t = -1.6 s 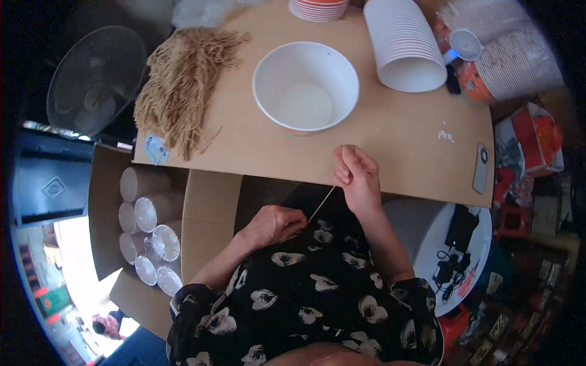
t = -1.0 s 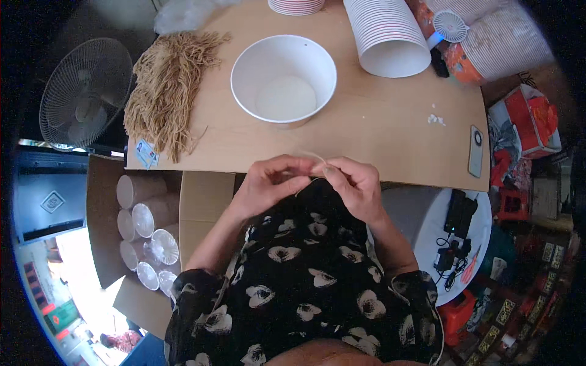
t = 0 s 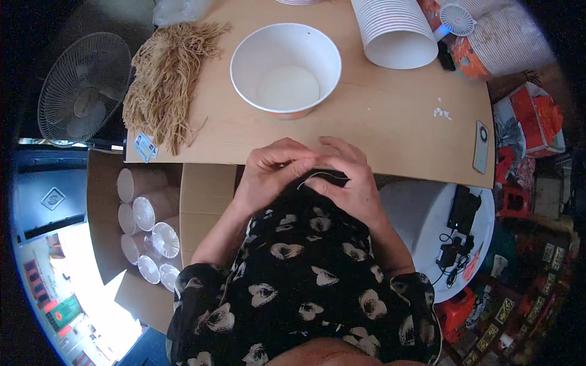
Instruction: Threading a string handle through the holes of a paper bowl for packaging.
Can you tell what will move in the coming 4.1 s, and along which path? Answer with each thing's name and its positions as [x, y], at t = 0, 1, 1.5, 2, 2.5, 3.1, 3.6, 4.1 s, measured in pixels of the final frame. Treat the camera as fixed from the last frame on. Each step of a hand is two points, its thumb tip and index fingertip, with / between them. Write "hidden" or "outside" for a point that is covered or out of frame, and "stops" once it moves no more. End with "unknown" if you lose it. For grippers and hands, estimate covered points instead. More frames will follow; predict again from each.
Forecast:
orange paper bowl with white interior: [286, 70] [293, 78] [301, 88] [284, 60] [293, 74] [293, 70] [296, 68] [295, 65]
tan piece of string: [319, 171] [330, 132] [302, 112] [308, 111] [311, 106] [329, 120] [336, 135] [344, 121]
left hand: [309, 163]/[316, 154] [269, 103]/[266, 84] [270, 99]/[273, 79] [276, 93]/[281, 69] [284, 99]/[292, 73] [316, 117]/[324, 87] [322, 100]/[332, 93] [337, 98]/[339, 92]
right hand: [314, 177]/[321, 157] [330, 131]/[337, 127] [301, 114]/[308, 111] [304, 112]/[314, 111] [307, 109]/[318, 105] [331, 114]/[332, 113] [337, 111]/[334, 111] [343, 111]/[346, 98]

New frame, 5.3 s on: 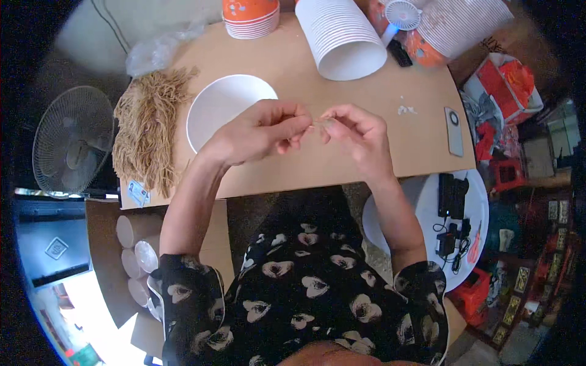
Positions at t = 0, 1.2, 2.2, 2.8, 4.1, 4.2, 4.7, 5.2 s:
tan piece of string: [314, 124] [320, 128] [305, 120] [295, 115] [301, 123] stops
left hand: [307, 123]/[308, 137] [304, 129]/[310, 133] [295, 128]/[299, 116] [284, 115]/[290, 116] [295, 126]/[298, 120] [296, 126]/[299, 120] [295, 127]/[298, 121] [295, 132]/[298, 123]
right hand: [330, 121]/[322, 115] [334, 125]/[333, 122] [314, 118]/[311, 121] [318, 104]/[321, 95] [305, 130]/[311, 127] [305, 130]/[311, 128] [306, 126]/[309, 125] [307, 127]/[307, 124]

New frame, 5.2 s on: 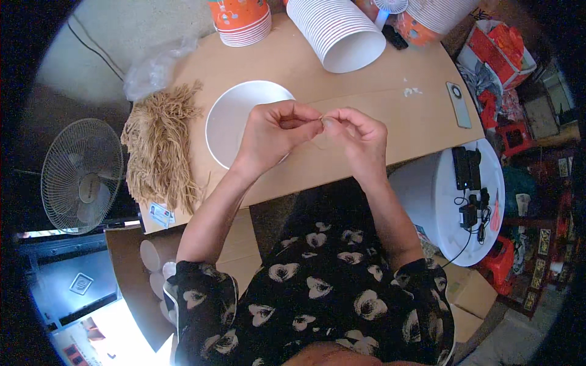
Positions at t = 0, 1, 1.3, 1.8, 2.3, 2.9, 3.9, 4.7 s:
tan piece of string: [323, 120] [319, 124] [319, 126] [317, 131] [317, 133] [318, 132] [329, 118] [349, 141]
left hand: [316, 129]/[317, 120] [312, 132]/[313, 123] [312, 133]/[313, 126] [310, 130]/[314, 123] [311, 132]/[314, 126] [312, 134]/[312, 128] [317, 129]/[320, 122] [307, 147]/[307, 143]
right hand: [326, 122]/[325, 119] [321, 126]/[321, 124] [323, 128]/[323, 125] [322, 132]/[323, 128] [322, 130]/[319, 126] [322, 128]/[319, 126] [329, 112]/[328, 113] [425, 138]/[415, 152]

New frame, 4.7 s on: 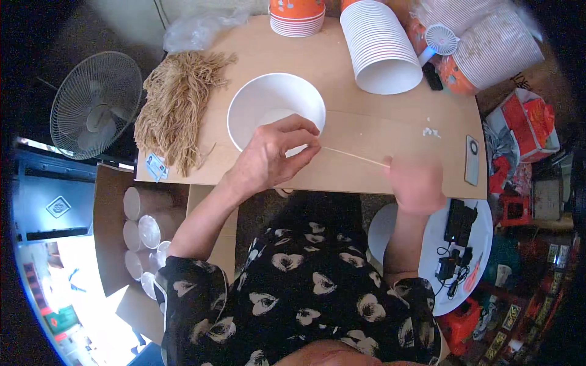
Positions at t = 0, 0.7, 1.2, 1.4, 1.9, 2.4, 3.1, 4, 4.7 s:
orange paper bowl with white interior: [276, 115] [288, 109] [273, 109] [271, 95] [274, 92] [274, 92] [274, 92] [287, 100] [289, 110]
tan piece of string: [355, 156] [336, 172] [308, 185] [298, 162] [279, 139] [267, 143] [272, 144] [267, 145] [265, 117]
left hand: [314, 149]/[315, 145] [241, 110]/[241, 74] [295, 82]/[310, 81] [306, 89]/[325, 93] [310, 194]/[317, 180] [293, 193]/[293, 188] [308, 187]/[307, 162] [273, 161]/[272, 160] [281, 144]/[279, 143]
right hand: [428, 177]/[414, 188] [412, 232]/[400, 230] [366, 240]/[366, 238] [333, 212]/[330, 213] [325, 189]/[322, 191] [331, 181]/[327, 180] [326, 172]/[322, 179] [307, 130]/[305, 121] [311, 125]/[305, 122]

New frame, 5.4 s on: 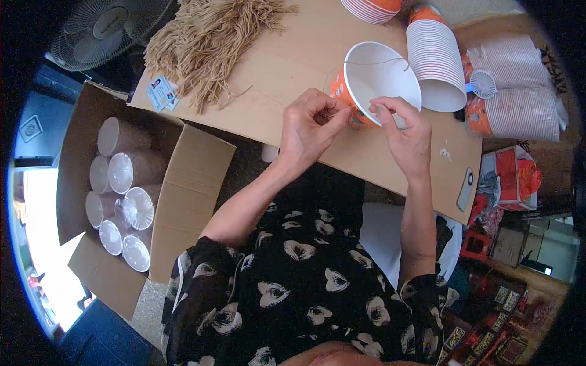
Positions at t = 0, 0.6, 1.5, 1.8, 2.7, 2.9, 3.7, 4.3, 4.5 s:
orange paper bowl with white interior: [377, 84] [380, 85] [380, 87] [383, 88] [382, 91] [385, 92] [388, 89] [402, 91] [402, 91]
tan piece of string: [336, 78] [334, 74] [330, 75] [330, 74] [324, 75] [326, 76] [318, 61] [354, 88] [370, 95]
left hand: [345, 111]/[342, 110] [348, 112]/[343, 109] [345, 114]/[343, 109] [345, 114]/[342, 109] [337, 117]/[340, 111] [338, 117]/[339, 112] [305, 65]/[312, 59] [382, 73]/[377, 72] [383, 88]/[380, 86]
right hand: [380, 108]/[375, 101] [365, 108]/[355, 99] [371, 109]/[360, 91] [367, 110]/[357, 93] [367, 110]/[360, 101] [366, 113]/[360, 105] [374, 112]/[376, 110] [376, 105]/[379, 100] [396, 92]/[396, 90]

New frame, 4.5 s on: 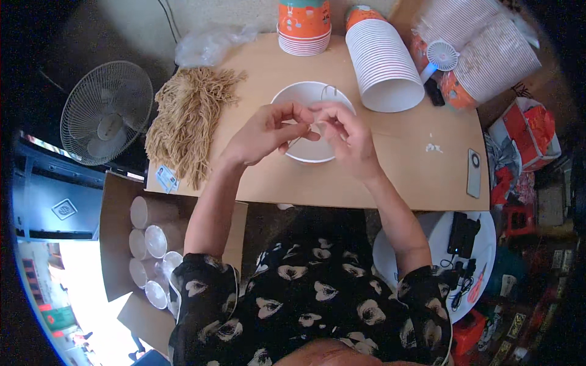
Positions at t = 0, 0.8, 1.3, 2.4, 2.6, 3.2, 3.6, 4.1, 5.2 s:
tan piece of string: [299, 138] [318, 125] [312, 129] [306, 131] [305, 127] [307, 129] [307, 132] [307, 133] [312, 129]
left hand: [308, 126]/[309, 124] [307, 135]/[312, 132] [304, 137]/[306, 127] [300, 133]/[304, 133] [296, 128]/[300, 130] [298, 132]/[301, 130] [300, 137]/[301, 133] [301, 137]/[301, 132] [300, 141]/[302, 138]
right hand: [321, 123]/[321, 121] [327, 124]/[327, 126] [320, 126]/[318, 128] [316, 112]/[312, 111] [322, 120]/[325, 110] [308, 140]/[313, 135] [310, 139]/[312, 135] [311, 138]/[310, 135] [315, 136]/[311, 135]

